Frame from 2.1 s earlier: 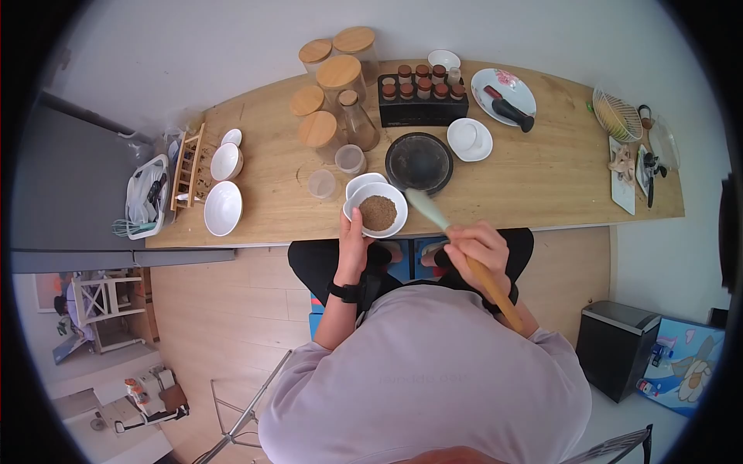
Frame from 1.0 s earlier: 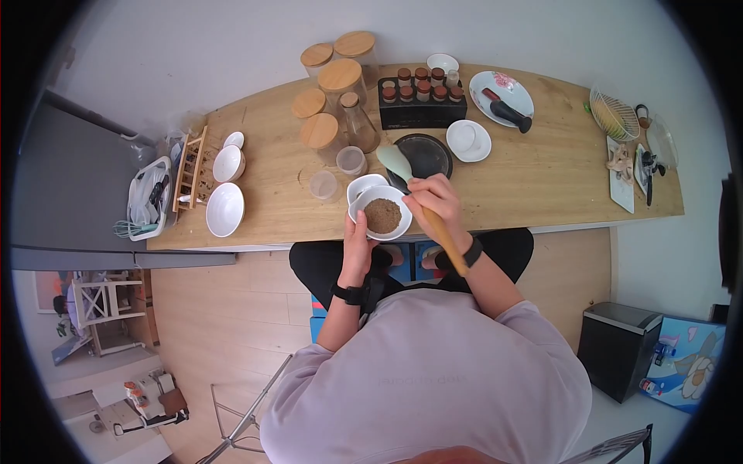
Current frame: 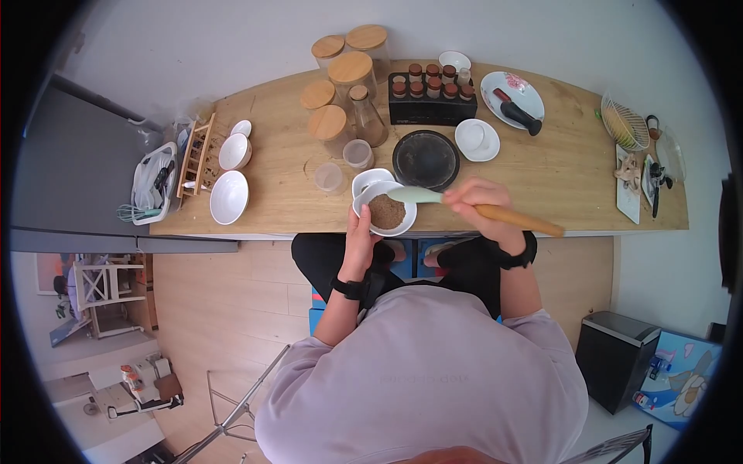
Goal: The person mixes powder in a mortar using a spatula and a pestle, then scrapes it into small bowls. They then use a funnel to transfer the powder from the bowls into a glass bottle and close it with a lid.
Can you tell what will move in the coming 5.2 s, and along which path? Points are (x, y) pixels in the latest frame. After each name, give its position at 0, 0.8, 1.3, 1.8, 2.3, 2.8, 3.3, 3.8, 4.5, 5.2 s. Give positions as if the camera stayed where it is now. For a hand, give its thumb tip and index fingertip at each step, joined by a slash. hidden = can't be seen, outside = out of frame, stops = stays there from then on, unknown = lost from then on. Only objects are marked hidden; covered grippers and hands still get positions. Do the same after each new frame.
round white bowl with a small handle: (387, 210) (440, 235) (479, 227) (418, 231) (331, 233) (319, 235) (323, 235) (323, 239) (365, 200) (371, 192)
square white bowl: (370, 182) (370, 182) (370, 182) (370, 182) (370, 182) (370, 182) (370, 182) (362, 198) (436, 185) (459, 185)
green spatula with wooden handle: (472, 209) (551, 214) (562, 235) (551, 228) (419, 226) (401, 213) (404, 207) (395, 201) (480, 200) (499, 206)
left hand: (364, 205)/(367, 194) (415, 221)/(422, 215) (462, 215)/(463, 207) (395, 221)/(402, 215) (312, 242)/(315, 230) (302, 246)/(306, 234) (305, 244)/(309, 233) (305, 247)/(307, 237) (349, 199)/(349, 191) (348, 201)/(348, 197)
right hand: (455, 205)/(459, 205) (583, 224)/(569, 223) (585, 248)/(575, 245) (584, 231)/(571, 237) (402, 227)/(402, 215) (387, 212)/(386, 202) (388, 204)/(393, 181) (380, 196)/(386, 192) (461, 185)/(464, 184) (481, 186)/(481, 185)

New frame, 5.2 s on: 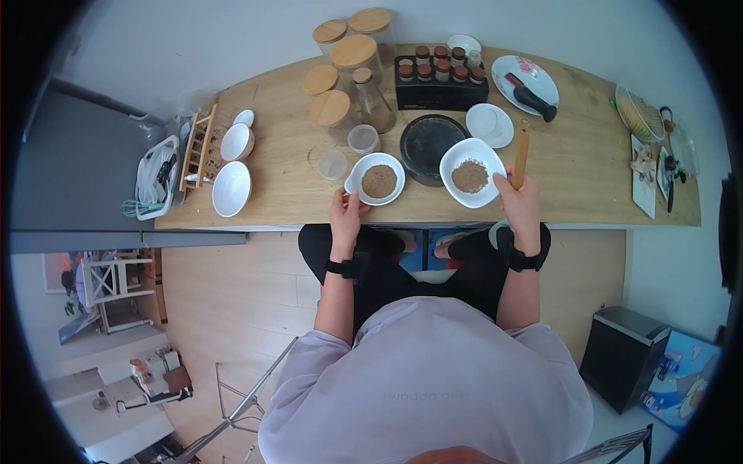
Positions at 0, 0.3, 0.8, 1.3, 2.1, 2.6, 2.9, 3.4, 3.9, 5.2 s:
round white bowl with a small handle: (377, 180) (380, 184) (492, 212) (503, 178) stops
square white bowl: (471, 173) (514, 170) (555, 183) (555, 189) (414, 208) (419, 137) (441, 130) (431, 135) (426, 140) (436, 135)
green spatula with wooden handle: (514, 196) (554, 200) (588, 222) (586, 228) (464, 178) (585, 167) (570, 180) (535, 180) (507, 182) (501, 188)
left hand: (354, 190)/(353, 185) (356, 191)/(358, 192) (467, 207)/(465, 207) (476, 191)/(473, 185) (362, 175)/(416, 178) (404, 130)/(409, 117) (436, 133)/(442, 109) (421, 122)/(424, 113) (406, 117)/(415, 117) (438, 131)/(437, 114)
right hand: (495, 174)/(495, 173) (536, 176)/(534, 174) (573, 194)/(572, 190) (573, 199)/(571, 196) (426, 175)/(427, 172) (609, 143)/(592, 125) (592, 171)/(569, 151) (534, 166)/(523, 165) (485, 179)/(485, 173) (478, 181)/(476, 181)

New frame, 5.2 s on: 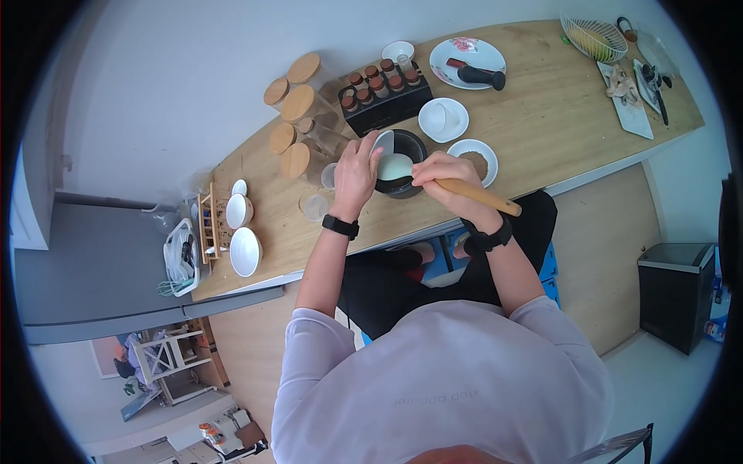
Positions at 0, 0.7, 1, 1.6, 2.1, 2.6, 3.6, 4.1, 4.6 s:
square white bowl: (382, 152) (359, 162) (361, 215) (362, 204) stops
green spatula with wooden handle: (439, 181) (444, 175) (506, 136) (519, 133) (535, 79) (512, 73) stops
small clear plastic jar: (330, 177) (330, 177) (330, 177) (330, 177) (330, 177) (330, 177) (334, 177) (322, 173) (391, 210)
clear plastic jar lid: (329, 175) (329, 175) (329, 175) (329, 175) (329, 175) (329, 175) (332, 174) (321, 170) (390, 205)
left hand: (380, 149)/(375, 134) (339, 156)/(342, 147) (336, 216)/(348, 211) (356, 217)/(354, 209) (354, 238)/(347, 228) (350, 254)/(347, 246) (350, 180)/(323, 172) (340, 172)/(301, 162) (418, 218)/(363, 185)
right hand: (422, 182)/(417, 183) (432, 176)/(428, 177) (539, 133)/(528, 125) (563, 141)/(537, 128) (560, 79)/(541, 77) (536, 66)/(522, 73) (561, 171)/(554, 166) (501, 153)/(494, 151) (410, 191)/(390, 185)

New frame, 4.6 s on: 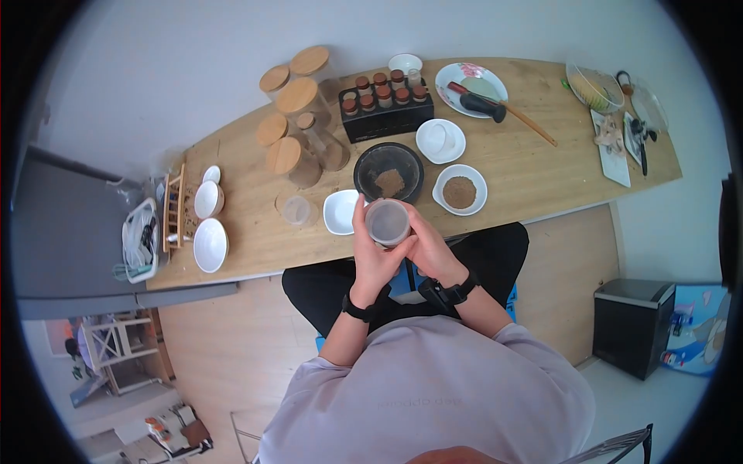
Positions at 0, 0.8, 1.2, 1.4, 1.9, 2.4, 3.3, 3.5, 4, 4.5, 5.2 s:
small clear plastic jar: (388, 226) (405, 261) (402, 260) (393, 258) (381, 169) (386, 164) (392, 171) (383, 169) (381, 168) (391, 161) (389, 210)
clear plastic jar lid: (387, 220) (398, 258) (405, 255) (428, 240) (493, 198) (492, 196) (408, 165) (441, 151) hidden hidden (393, 202)
left hand: (413, 238)/(362, 196) (415, 283)/(406, 229) (413, 289)/(404, 238) (381, 286)/(407, 241) (389, 183)/(378, 145) (399, 175)/(391, 136) (401, 184)/(377, 129) (393, 181)/(367, 124) (396, 182)/(362, 124) (405, 174)/(367, 117) (363, 188)/(391, 188)
right hand: (410, 210)/(387, 200) (393, 284)/(373, 257) (405, 276)/(387, 237) (429, 265)/(413, 209) (497, 201)/(490, 169) (499, 197)/(492, 170) (407, 170)/(414, 145) (429, 157)/(440, 135) (442, 141)/(432, 130) (418, 149)/(409, 140) (382, 214)/(375, 183)

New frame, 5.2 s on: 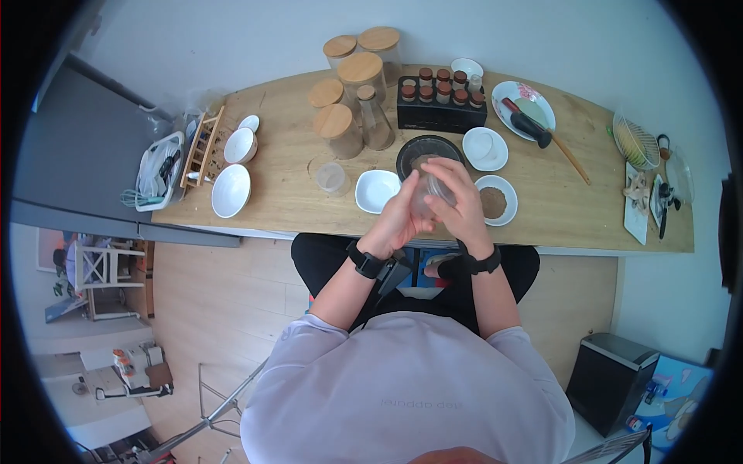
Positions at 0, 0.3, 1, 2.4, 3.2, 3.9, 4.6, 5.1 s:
small clear plastic jar: (427, 198) (441, 217) (429, 214) (369, 150) (363, 154) stops
clear plastic jar lid: (438, 190) (449, 208) (438, 213) (369, 145) (363, 150) stops
black pestle: (532, 129) (532, 129) (532, 129) (532, 129) (532, 129) (526, 128) (471, 110) (424, 155)
left hand: (410, 170)/(435, 178) (418, 185)/(452, 195) (422, 231)/(423, 193) (376, 161)/(365, 134) (421, 200)/(414, 175) (423, 201)/(413, 174) (420, 200)/(412, 188) (418, 201)/(411, 187)
right hand: (425, 199)/(426, 167) (436, 211)/(430, 188) (433, 220)/(439, 198) (471, 215)/(480, 191) (554, 165)/(561, 164) (539, 123)/(537, 128) (480, 98)/(485, 96) (425, 149)/(430, 142)

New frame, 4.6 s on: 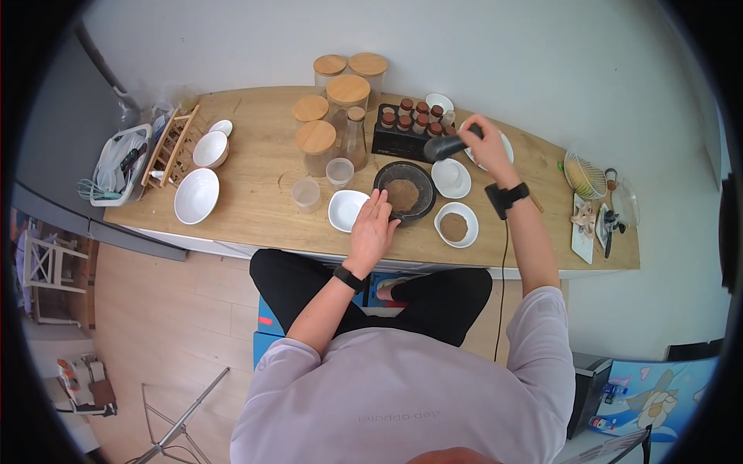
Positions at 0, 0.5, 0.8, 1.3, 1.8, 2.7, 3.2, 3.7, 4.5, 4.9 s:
black pestle: (453, 143) (404, 179) (407, 184) (411, 183) (410, 187) (410, 184) (417, 177) (410, 185) (413, 173) (411, 179)
right hand: (461, 133)/(465, 132) (405, 174)/(411, 168) (409, 177)/(413, 172) (410, 180)/(414, 174) (410, 184)/(412, 177) (407, 180)/(411, 172) (414, 176)/(418, 169) (408, 181)/(413, 173) (409, 169)/(416, 162) (406, 179)/(412, 170)

